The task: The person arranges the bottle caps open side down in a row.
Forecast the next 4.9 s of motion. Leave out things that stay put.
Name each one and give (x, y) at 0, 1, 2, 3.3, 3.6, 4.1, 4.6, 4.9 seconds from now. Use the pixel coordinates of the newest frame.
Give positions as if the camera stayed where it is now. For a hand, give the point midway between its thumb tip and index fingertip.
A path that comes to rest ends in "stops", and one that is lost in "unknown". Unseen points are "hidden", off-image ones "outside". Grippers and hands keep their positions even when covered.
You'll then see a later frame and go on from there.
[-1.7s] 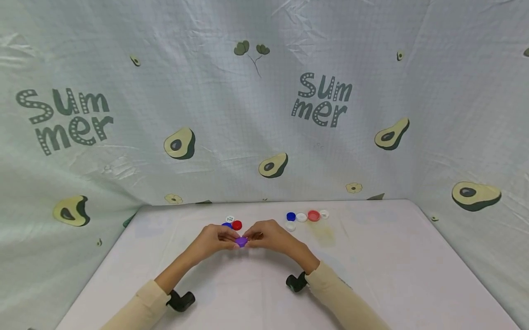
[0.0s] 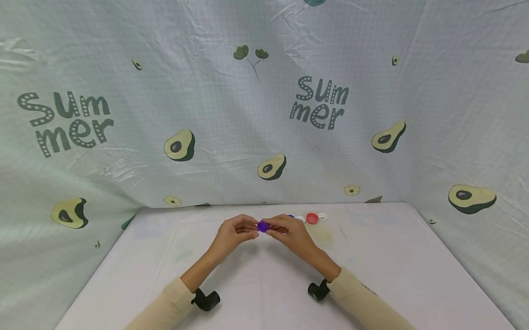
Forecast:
purple bottle cap: (263, 226) (291, 230) (304, 228) (303, 226) (302, 230) stops
left hand: (255, 229) (286, 233) (298, 230) (297, 227) (294, 226) (261, 221) (232, 226) (228, 230)
right hand: (262, 228) (291, 230) (303, 229) (303, 228) (303, 228) (282, 221) (244, 223) (236, 226)

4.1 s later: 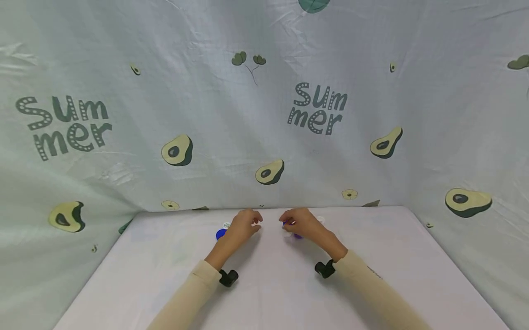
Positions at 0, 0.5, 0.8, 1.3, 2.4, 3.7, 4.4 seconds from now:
dark red bottle cap: (233, 230) (233, 230) (233, 230) (233, 231) (239, 226) (254, 219) (265, 216)
left hand: (258, 225) (230, 229) (225, 232) (228, 234) (236, 229) (250, 222) (258, 218)
right hand: (278, 224) (241, 226) (233, 228) (231, 233) (238, 229) (252, 221) (262, 218)

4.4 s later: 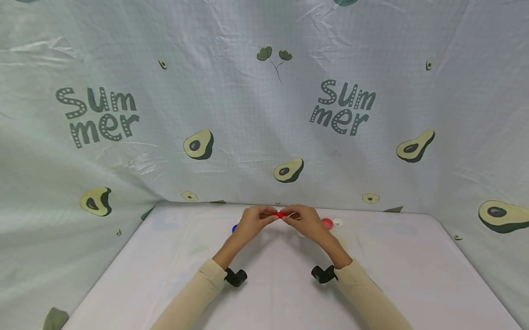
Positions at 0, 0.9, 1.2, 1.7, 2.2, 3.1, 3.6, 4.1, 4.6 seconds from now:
dark red bottle cap: (281, 214) (297, 218) (299, 220) (303, 223) (314, 223) (330, 225) (334, 225) (329, 231) (329, 232)
left hand: (275, 216) (291, 221) (294, 221) (298, 224) (309, 224) (325, 225) (328, 225) (324, 230) (324, 231)
right hand: (279, 216) (296, 220) (298, 222) (301, 225) (312, 225) (329, 227) (333, 226) (330, 232) (329, 233)

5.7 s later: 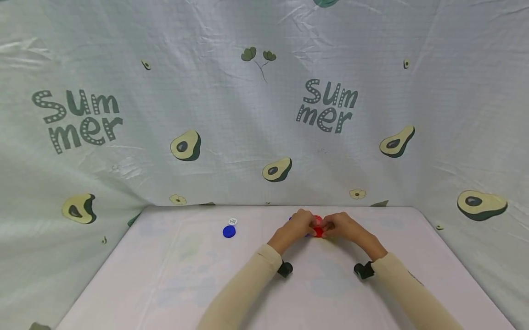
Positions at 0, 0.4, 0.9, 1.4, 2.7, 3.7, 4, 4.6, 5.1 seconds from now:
white printed bottle cap: (232, 221) (232, 221) (232, 221) (232, 221) (235, 218) (251, 221) (257, 227) (265, 235) (271, 231)
left hand: (312, 232) (289, 221) (241, 219) (220, 219) (229, 219) (246, 220) (252, 227) (261, 235) (267, 229)
right hand: (318, 233) (308, 225) (266, 225) (241, 223) (234, 220) (250, 222) (256, 228) (264, 235) (271, 232)

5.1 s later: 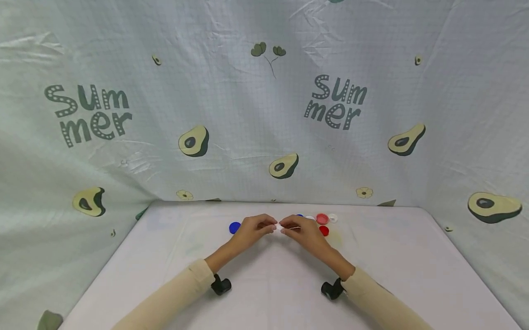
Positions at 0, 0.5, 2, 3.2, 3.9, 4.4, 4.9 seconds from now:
white printed bottle cap: (278, 227) (285, 222) (320, 220) (339, 221) (340, 216) (340, 222) (337, 225)
left hand: (273, 226) (279, 224) (316, 222) (335, 223) (334, 216) (335, 222) (332, 226)
right hand: (277, 228) (284, 220) (319, 223) (337, 225) (338, 220) (338, 223) (336, 227)

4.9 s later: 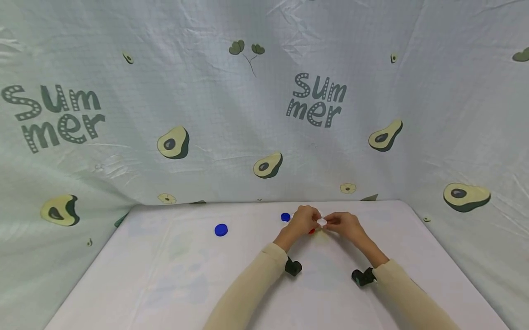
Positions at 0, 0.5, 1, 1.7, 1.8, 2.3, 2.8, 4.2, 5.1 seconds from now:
left hand: (317, 223) (316, 224) (310, 223) (246, 216) (236, 216) (211, 225) (212, 227) (215, 231) (219, 228)
right hand: (321, 224) (321, 225) (321, 226) (282, 222) (274, 222) (237, 225) (225, 225) (223, 230) (227, 228)

